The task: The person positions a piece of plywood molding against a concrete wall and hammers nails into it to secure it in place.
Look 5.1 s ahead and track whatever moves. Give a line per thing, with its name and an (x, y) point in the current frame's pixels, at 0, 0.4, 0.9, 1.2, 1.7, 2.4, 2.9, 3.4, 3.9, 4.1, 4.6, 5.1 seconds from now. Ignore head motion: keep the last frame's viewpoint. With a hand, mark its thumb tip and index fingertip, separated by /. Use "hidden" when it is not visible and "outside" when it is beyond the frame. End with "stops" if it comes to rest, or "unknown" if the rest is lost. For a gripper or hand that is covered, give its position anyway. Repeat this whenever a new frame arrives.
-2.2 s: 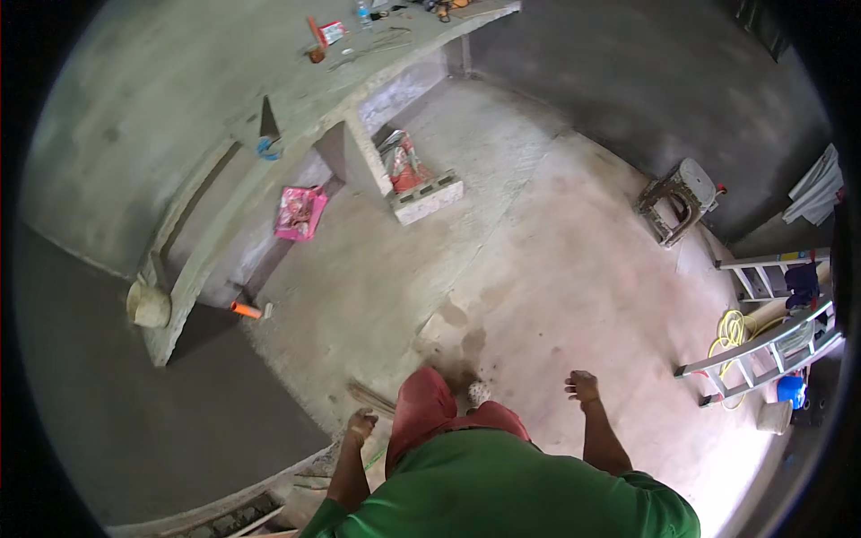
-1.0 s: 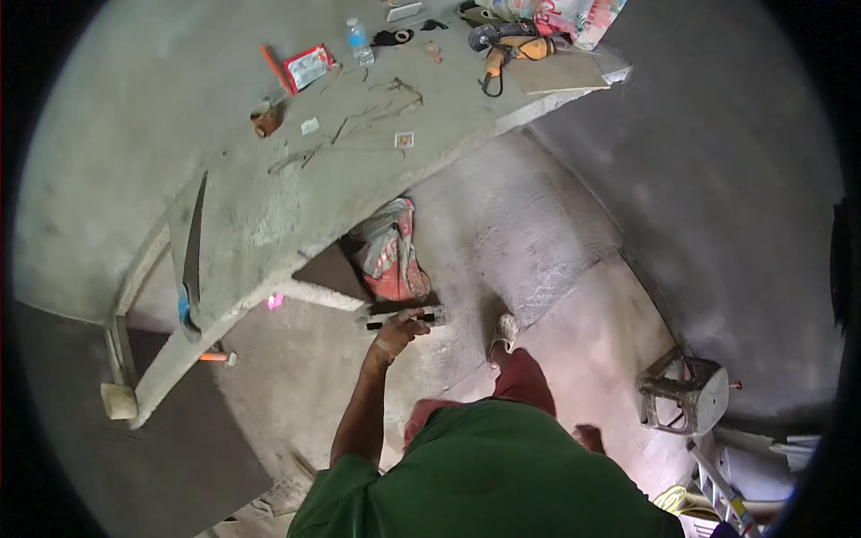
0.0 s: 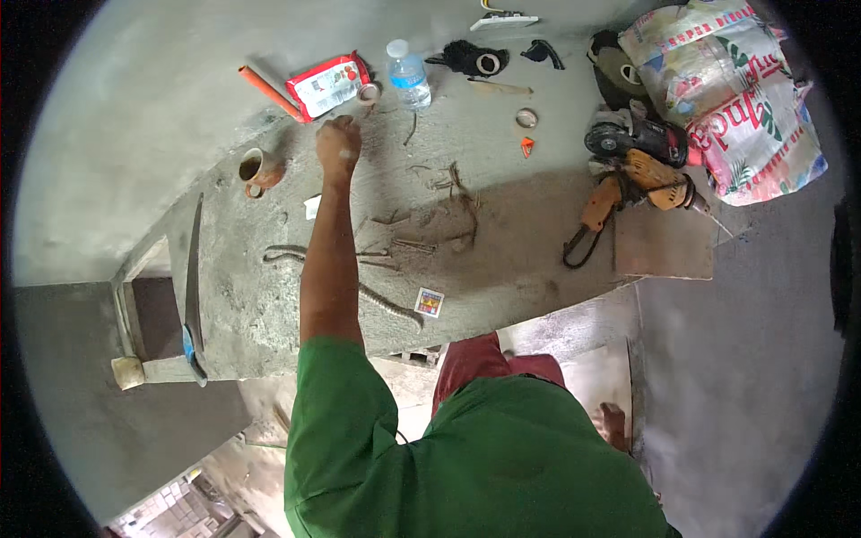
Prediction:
handful of small nails: hidden hidden (368, 294) hidden hidden hidden (320, 267) (350, 311) (344, 282) (342, 270) (337, 243) hidden
left hand: (354, 122)/(350, 119) (344, 123)/(341, 121) (370, 296)/(367, 286) (423, 270)/(430, 267) (468, 232)/(460, 232) (443, 195)/(439, 185) (302, 279)/(308, 270) (336, 308)/(341, 303) (389, 277)/(389, 277) (351, 231)/(346, 232) (347, 233)/(342, 232) (401, 120)/(396, 119)
right hand: (602, 405)/(601, 404) (613, 363)/(613, 363) (609, 341)/(607, 343) (611, 310)/(609, 309) (626, 340)/(625, 343) (620, 320)/(618, 323) (618, 324)/(616, 326) (616, 309)/(614, 310) (618, 320)/(617, 321) (618, 323)/(618, 323) (615, 336)/(614, 337) (614, 315)/(613, 315)

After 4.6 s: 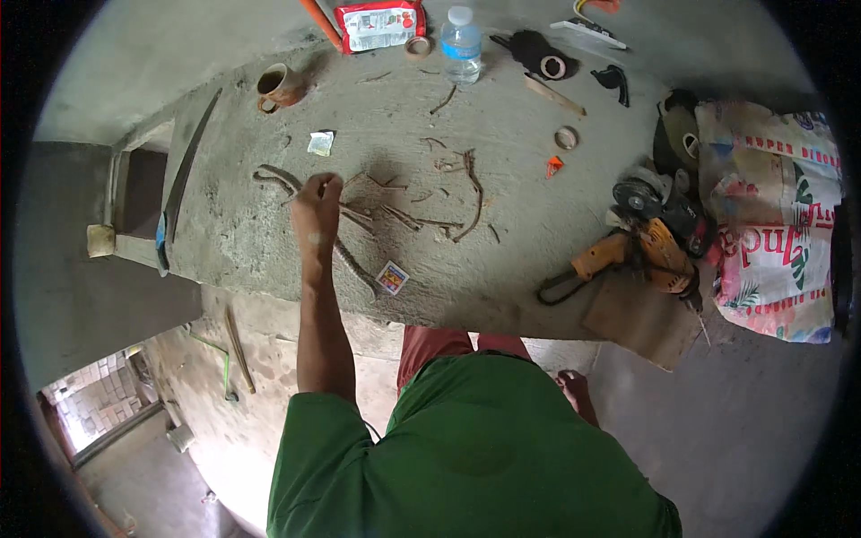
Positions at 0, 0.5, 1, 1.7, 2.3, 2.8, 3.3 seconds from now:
left hand: (339, 181)/(336, 177) (440, 85)/(436, 82) (327, 89)/(333, 94) (321, 223)/(321, 219) (378, 194)/(376, 188) (321, 198)/(315, 190) (361, 205)/(353, 202)
right hand: (559, 373)/(558, 373) (567, 354)/(567, 353) (555, 377)/(554, 379) (557, 348)/(557, 348) (574, 317)/(569, 312) (582, 377)/(583, 378) (552, 349)/(550, 348)

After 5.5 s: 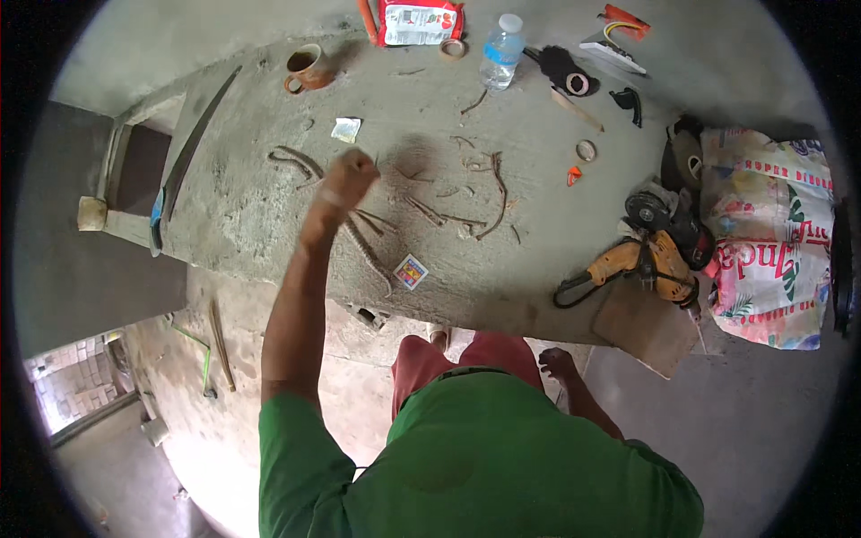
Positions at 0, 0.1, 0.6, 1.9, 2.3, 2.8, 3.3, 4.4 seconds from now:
handful of small nails: hidden (382, 112) hidden (352, 533) (309, 521) (252, 510) (215, 498) (161, 464)
left hand: (377, 168)/(377, 164) (386, 110)/(391, 105) (418, 81)/(415, 73) (344, 532)/(343, 531) (300, 519)/(302, 518) (274, 510)/(276, 508) (211, 498)/(211, 495) (157, 462)/(159, 460)
right hand: (542, 360)/(540, 360) (544, 363)/(543, 365) (553, 358)/(549, 357) (348, 403)/(353, 399) (312, 406)/(316, 402) (239, 414)/(242, 411) (204, 420)/(208, 417) (152, 410)/(154, 409)

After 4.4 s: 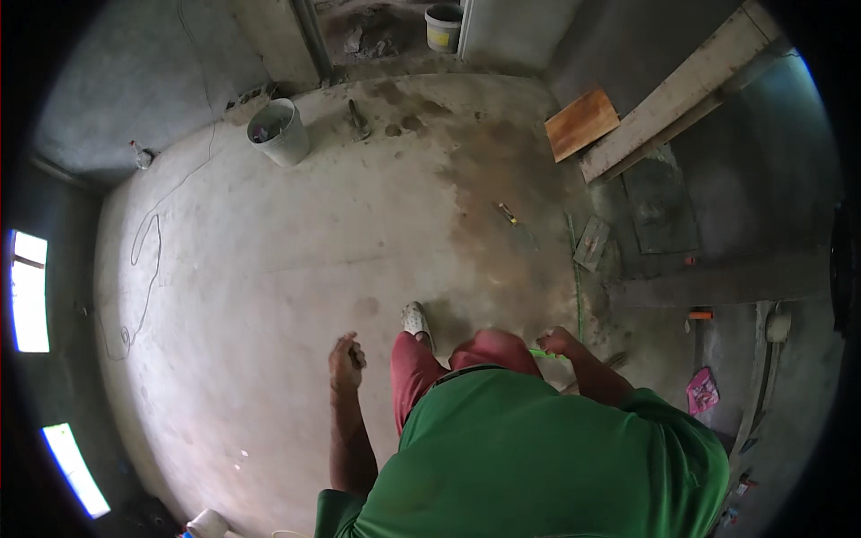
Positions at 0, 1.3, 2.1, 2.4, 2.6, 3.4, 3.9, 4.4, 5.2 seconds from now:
claw hammer: (358, 121) (358, 121) (357, 128) (387, 118) (402, 75) (506, 20) (554, 28) outside (679, 21)
handful of small nails: (355, 356) hidden hidden hidden hidden hidden hidden outside outside
left hand: (348, 336)/(354, 336) (361, 121)/(357, 127) (355, 137)/(353, 144) (373, 129)/(367, 134) (372, 75)/(367, 84) (503, 29)/(508, 36) (544, 24)/(545, 30) outside/(591, 3) outside
right hand: (540, 336)/(542, 338) (401, 153)/(419, 157) (387, 153)/(405, 157) (385, 95)/(400, 88) (375, 89)/(381, 93) (498, 20)/(505, 25) (543, 26)/(548, 36) outside/(593, 3) (678, 17)/(682, 26)

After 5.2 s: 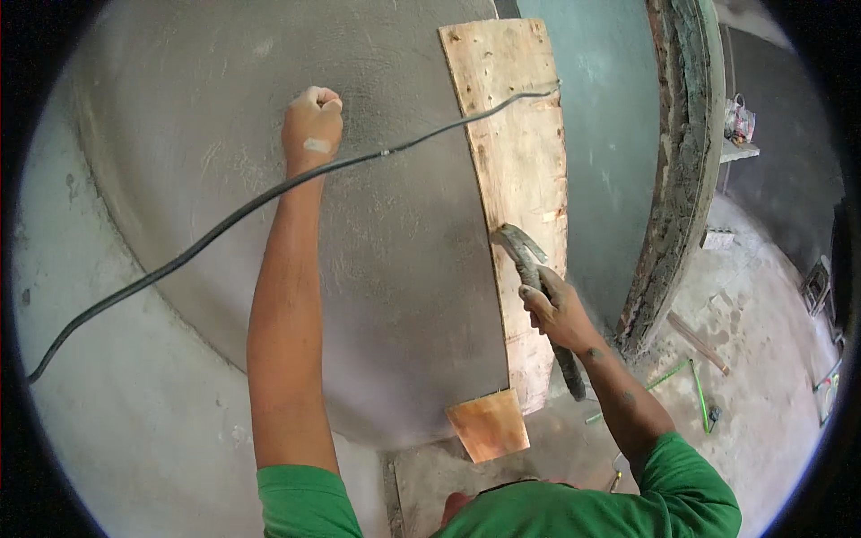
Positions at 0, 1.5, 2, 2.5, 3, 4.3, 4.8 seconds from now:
claw hammer: (537, 289) (558, 503) (577, 535) (586, 532) (592, 438) (494, 299) (496, 230)
small orange-brown plywood piece: (488, 425) (488, 425) (488, 425) (497, 426) (454, 411) (328, 191) (330, 112)
left hand: (335, 100)/(333, 101) (443, 425)/(444, 427) (429, 424)/(430, 424) (474, 426)/(471, 423) (398, 387)/(398, 381) (152, 127)/(188, 120) (242, 228)/(256, 242)
right hand: (525, 290)/(528, 283) (549, 510)/(556, 507) outside outside (577, 450)/(577, 434) (475, 314)/(475, 306) (482, 234)/(480, 234)

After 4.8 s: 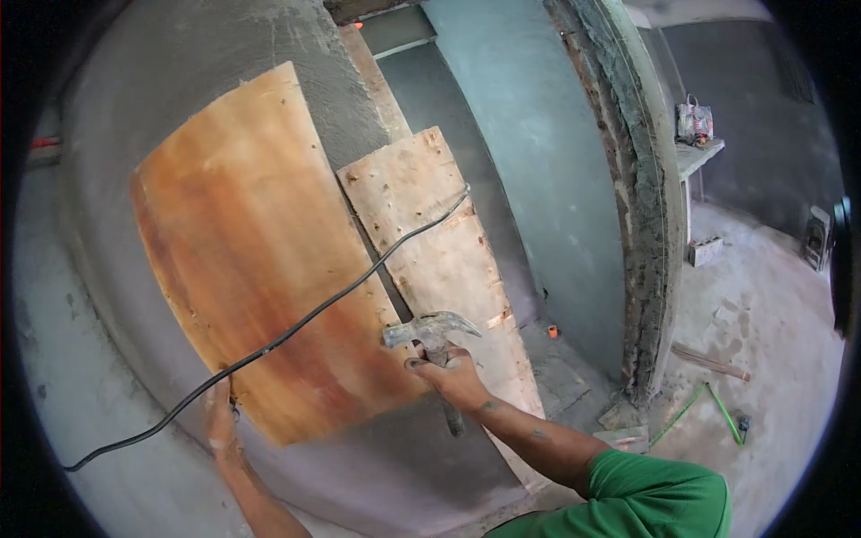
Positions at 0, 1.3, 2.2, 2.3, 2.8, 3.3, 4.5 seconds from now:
claw hammer: (436, 350) (627, 289) (405, 100) (379, 105) (379, 111) (394, 111) (393, 107)
small orange-brown plywood piece: (269, 262) (290, 87) (310, 110) (300, 111) (302, 120) (310, 116) (302, 106)
left hand: (212, 373)/(227, 382) (205, 101)/(209, 123) (235, 103)/(213, 143) (237, 101)/(215, 138) (232, 94)/(202, 121) (236, 128)/(227, 147) (306, 139)/(299, 145)
right hand: (413, 363)/(415, 360) (612, 301)/(616, 298) (413, 120)/(426, 108) (397, 120)/(405, 109) (384, 132)/(394, 113) (391, 131)/(407, 118) (392, 128)/(409, 113)

